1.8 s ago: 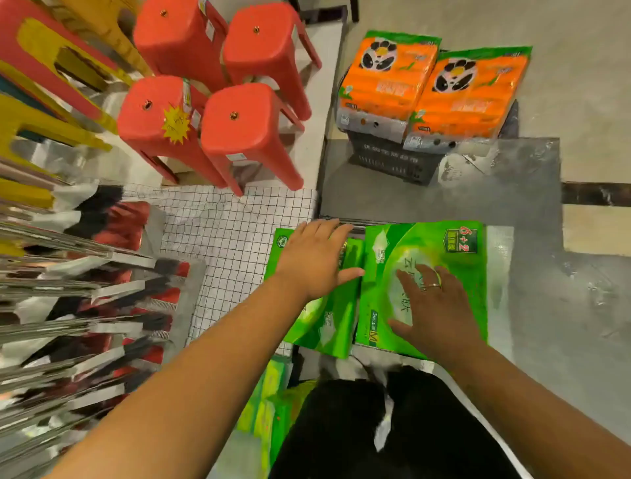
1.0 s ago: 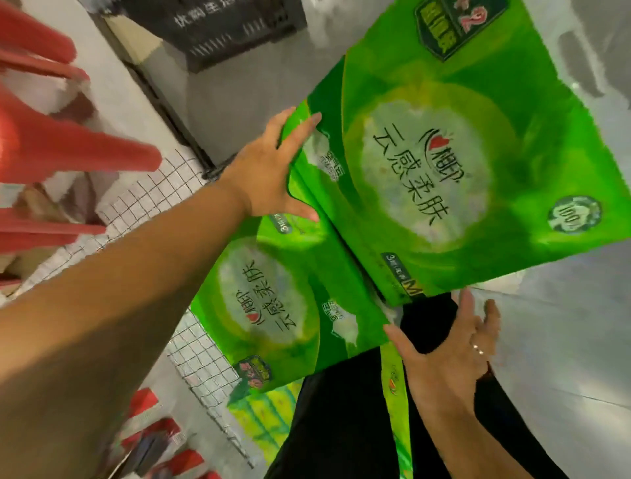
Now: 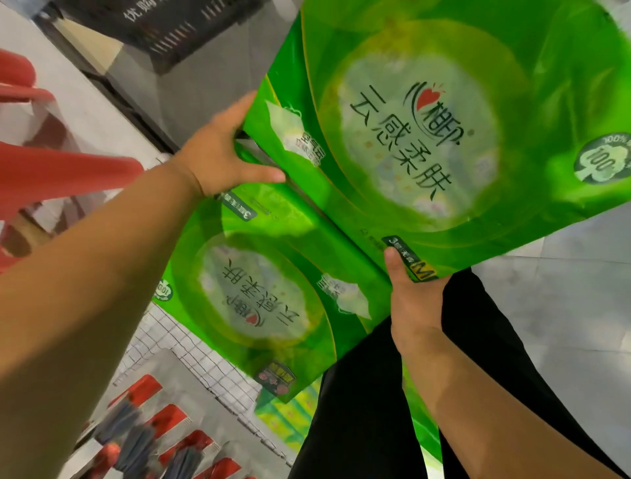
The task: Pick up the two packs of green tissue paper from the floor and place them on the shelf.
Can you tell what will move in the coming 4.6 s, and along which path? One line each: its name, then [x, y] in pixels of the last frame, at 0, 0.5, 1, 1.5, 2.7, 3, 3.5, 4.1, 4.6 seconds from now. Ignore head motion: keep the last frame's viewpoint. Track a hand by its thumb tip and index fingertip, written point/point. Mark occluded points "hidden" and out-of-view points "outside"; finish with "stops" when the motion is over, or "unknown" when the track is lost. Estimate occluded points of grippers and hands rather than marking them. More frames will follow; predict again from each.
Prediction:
green tissue pack: [424, 123] [449, 80] outside outside outside outside outside hidden hidden
green tissue pack: [261, 291] [301, 279] [406, 227] [428, 216] [424, 230] [423, 232] [417, 230] [513, 239] hidden
black shopping basket: hidden hidden hidden [461, 98] [444, 108] hidden hidden hidden hidden
left hand: [282, 178]/[264, 91] [311, 150]/[285, 85] [361, 81]/[319, 42] [343, 92]/[336, 59] [338, 107]/[302, 64] [337, 115]/[313, 69] [351, 87]/[320, 53] [334, 18]/outside unknown
right hand: [392, 248]/[439, 247] [422, 211]/[467, 200] [513, 91]/[560, 56] [557, 107]/[593, 63] [553, 139]/[570, 92] [545, 155]/[567, 101] unknown

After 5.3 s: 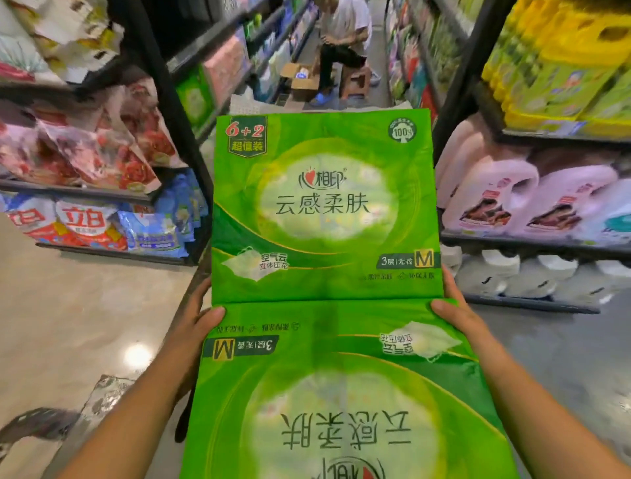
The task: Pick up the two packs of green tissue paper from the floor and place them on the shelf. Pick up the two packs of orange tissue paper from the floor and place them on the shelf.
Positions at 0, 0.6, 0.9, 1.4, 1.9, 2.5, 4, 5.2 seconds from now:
green tissue pack: [325, 202] [349, 76] [339, 39] [329, 11] [309, 8] [292, 47] [276, 48] hidden
green tissue pack: [343, 415] [349, 169] [342, 110] [329, 59] [309, 43] [293, 74] [268, 65] hidden
left hand: [238, 300]/[225, 272] [296, 118]/[279, 122] [299, 70]/[285, 83] [299, 27]/[287, 44] [284, 23]/[278, 36] [272, 61]/[265, 71] [262, 61]/[256, 62] [256, 82]/[239, 82]
right hand: [425, 304]/[431, 259] [395, 138]/[403, 117] [384, 92]/[385, 78] [360, 47]/[364, 41] [336, 38]/[339, 32] [312, 68]/[316, 70] [281, 62]/[286, 59] [248, 82]/[225, 82]

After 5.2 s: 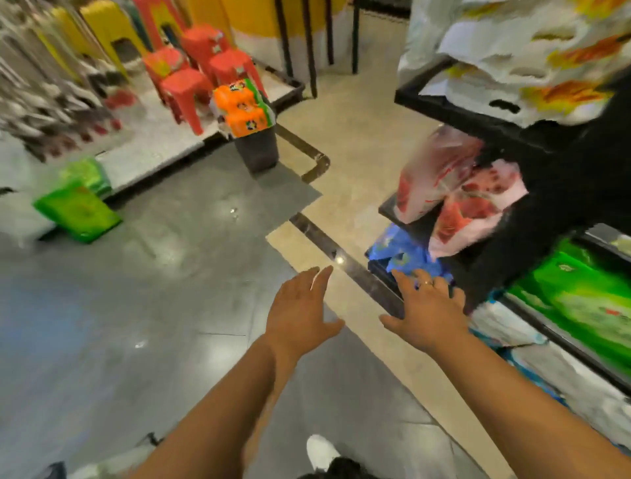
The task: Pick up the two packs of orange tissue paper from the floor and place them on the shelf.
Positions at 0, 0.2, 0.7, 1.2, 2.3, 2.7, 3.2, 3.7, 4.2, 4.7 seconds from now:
orange panda tissue pack: [248, 120] [248, 120] [248, 120] [248, 120] [248, 120] [248, 120] [248, 120] [249, 118] [255, 133] [254, 132]
left hand: [337, 308]/[319, 255] [227, 272]/[204, 232] [87, 197]/[56, 182] [34, 141]/[13, 128] [170, 48]/[174, 41] [203, 67]/[203, 64] [225, 90]/[216, 93] [230, 89]/[220, 91] [227, 110]/[217, 113] [227, 106]/[218, 112]
right hand: [365, 306]/[382, 261] [260, 258]/[268, 221] [120, 182]/[125, 167] [57, 132]/[64, 122] [180, 52]/[193, 48] [220, 66]/[228, 63] [244, 89]/[255, 86] [248, 85]/[256, 83] [254, 97]/[263, 99] [255, 97]/[264, 97]

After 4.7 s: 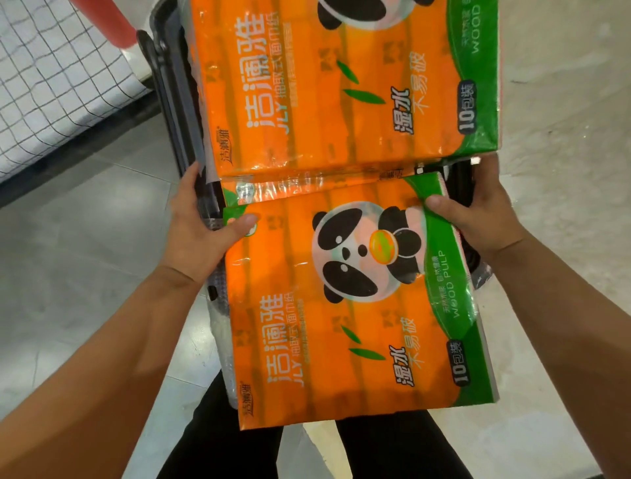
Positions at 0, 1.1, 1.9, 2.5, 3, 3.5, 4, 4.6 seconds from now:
orange panda tissue pack: [350, 301] [335, 362] hidden outside outside outside outside outside
orange panda tissue pack: [340, 69] outside hidden hidden hidden hidden outside outside
black shopping basket: [330, 183] [356, 177] hidden hidden outside outside outside outside
left hand: [254, 211]/[205, 162] [238, 204]/[166, 68] unknown
right hand: [428, 192]/[460, 138] [535, 273]/outside unknown

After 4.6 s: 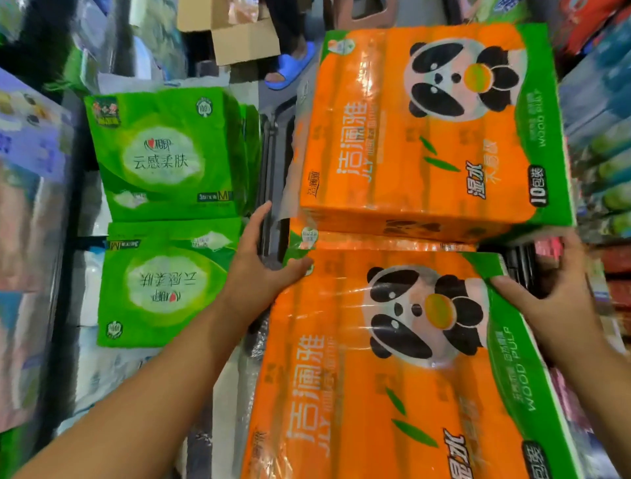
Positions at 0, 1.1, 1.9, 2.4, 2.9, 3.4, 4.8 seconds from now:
orange panda tissue pack: [404, 370] [353, 248] [349, 241] [328, 224] [192, 216] outside hidden
orange panda tissue pack: [429, 133] [355, 140] [353, 130] stops
black shopping basket: [399, 252] [356, 236] [395, 233] stops
left hand: [313, 259]/[271, 199] [307, 209]/[281, 184] [318, 245]/[296, 233] [275, 236]/[257, 236] [103, 250]/[85, 219] unknown
right hand: [486, 275]/[530, 220] [391, 203]/[416, 182] [381, 236]/[398, 214] [383, 221]/[406, 174] [264, 113]/[260, 29] outside unknown

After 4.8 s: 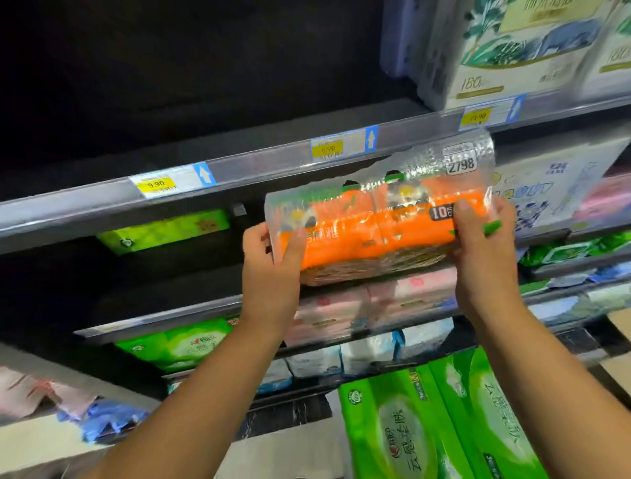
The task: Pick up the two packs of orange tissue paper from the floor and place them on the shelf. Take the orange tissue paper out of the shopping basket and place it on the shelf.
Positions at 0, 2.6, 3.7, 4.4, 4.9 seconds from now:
orange panda tissue pack: [380, 217] [374, 143] [410, 233] hidden hidden
left hand: [299, 227]/[283, 222] [357, 189]/[333, 156] [448, 373]/[450, 339] outside outside
right hand: [459, 199]/[471, 193] [382, 192]/[389, 177] [467, 378]/[478, 359] outside outside

